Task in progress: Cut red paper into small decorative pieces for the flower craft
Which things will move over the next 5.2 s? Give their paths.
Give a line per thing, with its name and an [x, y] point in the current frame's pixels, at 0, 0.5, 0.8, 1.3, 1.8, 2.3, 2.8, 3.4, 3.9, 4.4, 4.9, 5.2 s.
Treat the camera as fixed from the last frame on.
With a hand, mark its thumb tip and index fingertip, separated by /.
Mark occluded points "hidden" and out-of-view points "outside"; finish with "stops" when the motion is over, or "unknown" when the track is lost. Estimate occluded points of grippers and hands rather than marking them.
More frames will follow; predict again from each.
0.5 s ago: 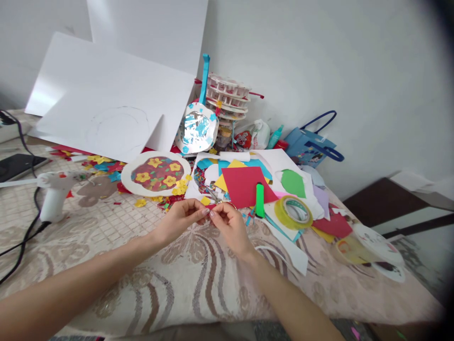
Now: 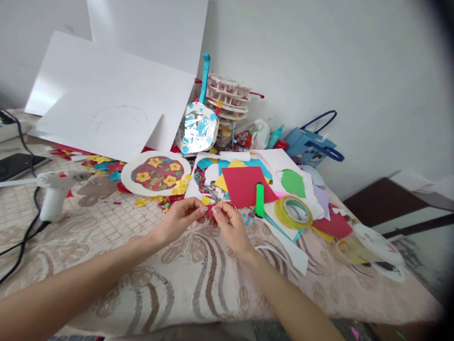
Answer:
small red paper piece: [210, 209] [209, 211] [209, 210] [207, 211] [208, 209] [209, 211] [207, 215] [208, 213] [208, 214] [209, 218] [212, 221] [211, 222]
left hand: [208, 210]/[206, 215] [208, 211]/[206, 217] [208, 210]/[204, 216] [207, 203]/[208, 216] [206, 203]/[208, 215] [206, 203]/[206, 216] [209, 211]/[205, 215] [209, 210]/[205, 215] [208, 211]/[205, 216] [210, 214]/[207, 218] [213, 221]/[209, 224] [213, 222]/[208, 226]
right hand: [215, 209]/[211, 215] [210, 214]/[213, 219] [215, 209]/[209, 216] [213, 211]/[214, 218] [214, 209]/[214, 215] [217, 215]/[209, 215] [212, 214]/[212, 217] [213, 211]/[213, 217] [224, 213]/[225, 209] [227, 209]/[227, 209] [215, 213]/[214, 217] [215, 211]/[214, 218]

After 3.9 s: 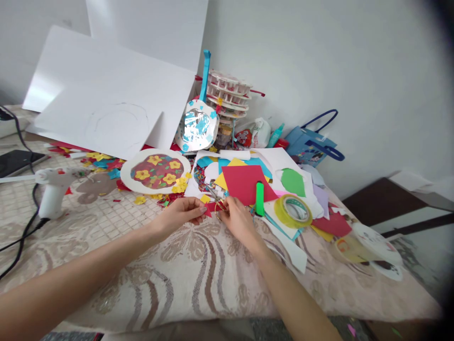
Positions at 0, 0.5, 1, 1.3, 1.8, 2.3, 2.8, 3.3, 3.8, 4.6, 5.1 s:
small red paper piece: [208, 212] [209, 216] [211, 220] [211, 220] [210, 222] [210, 223] [210, 224] [210, 225] [209, 229] stops
left hand: [208, 209]/[205, 214] [210, 212]/[206, 216] [213, 219]/[209, 223] [213, 220]/[208, 224] [213, 223]/[208, 226] [213, 224]/[209, 228] [213, 224]/[209, 228] [213, 224]/[209, 230] [212, 228]/[208, 232] stops
right hand: [224, 211]/[224, 207] [226, 208]/[227, 207] [214, 211]/[214, 215] [214, 210]/[213, 216] [212, 213]/[214, 217] [212, 211]/[213, 219] [210, 213]/[213, 219] [212, 213]/[213, 221] [208, 217]/[211, 223] stops

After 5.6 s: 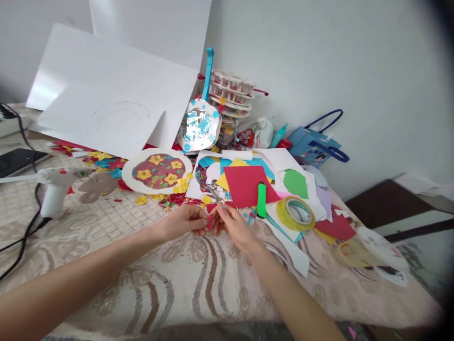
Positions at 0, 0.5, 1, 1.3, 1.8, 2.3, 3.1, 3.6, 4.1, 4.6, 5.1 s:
left hand: [213, 224]/[207, 228] [212, 216]/[206, 220] [211, 221]/[208, 221] [211, 221]/[209, 222] [209, 223]/[208, 226] [206, 223]/[207, 224] [206, 215]/[203, 219] [209, 219]/[206, 226] [209, 217]/[202, 225] [209, 213]/[206, 220] [209, 217]/[205, 221]
right hand: [217, 207]/[213, 219] [215, 210]/[213, 217] [212, 216]/[213, 216] [212, 217]/[212, 214] [214, 219]/[211, 218] [214, 219]/[205, 218] [213, 221]/[201, 218] [212, 216]/[212, 221] [211, 215]/[212, 220] [213, 218]/[213, 213] [215, 218]/[211, 211]

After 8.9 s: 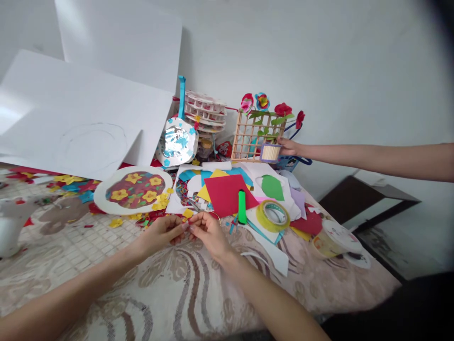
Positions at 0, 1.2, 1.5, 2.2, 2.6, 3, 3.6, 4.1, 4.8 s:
right hand: [188, 226]/[192, 222] [188, 226]/[184, 227] [191, 226]/[185, 224] [189, 225]/[186, 227] [189, 224]/[187, 226] [190, 222]/[190, 224] [191, 222]/[190, 225] [191, 223]/[190, 225] [187, 222]/[191, 215]

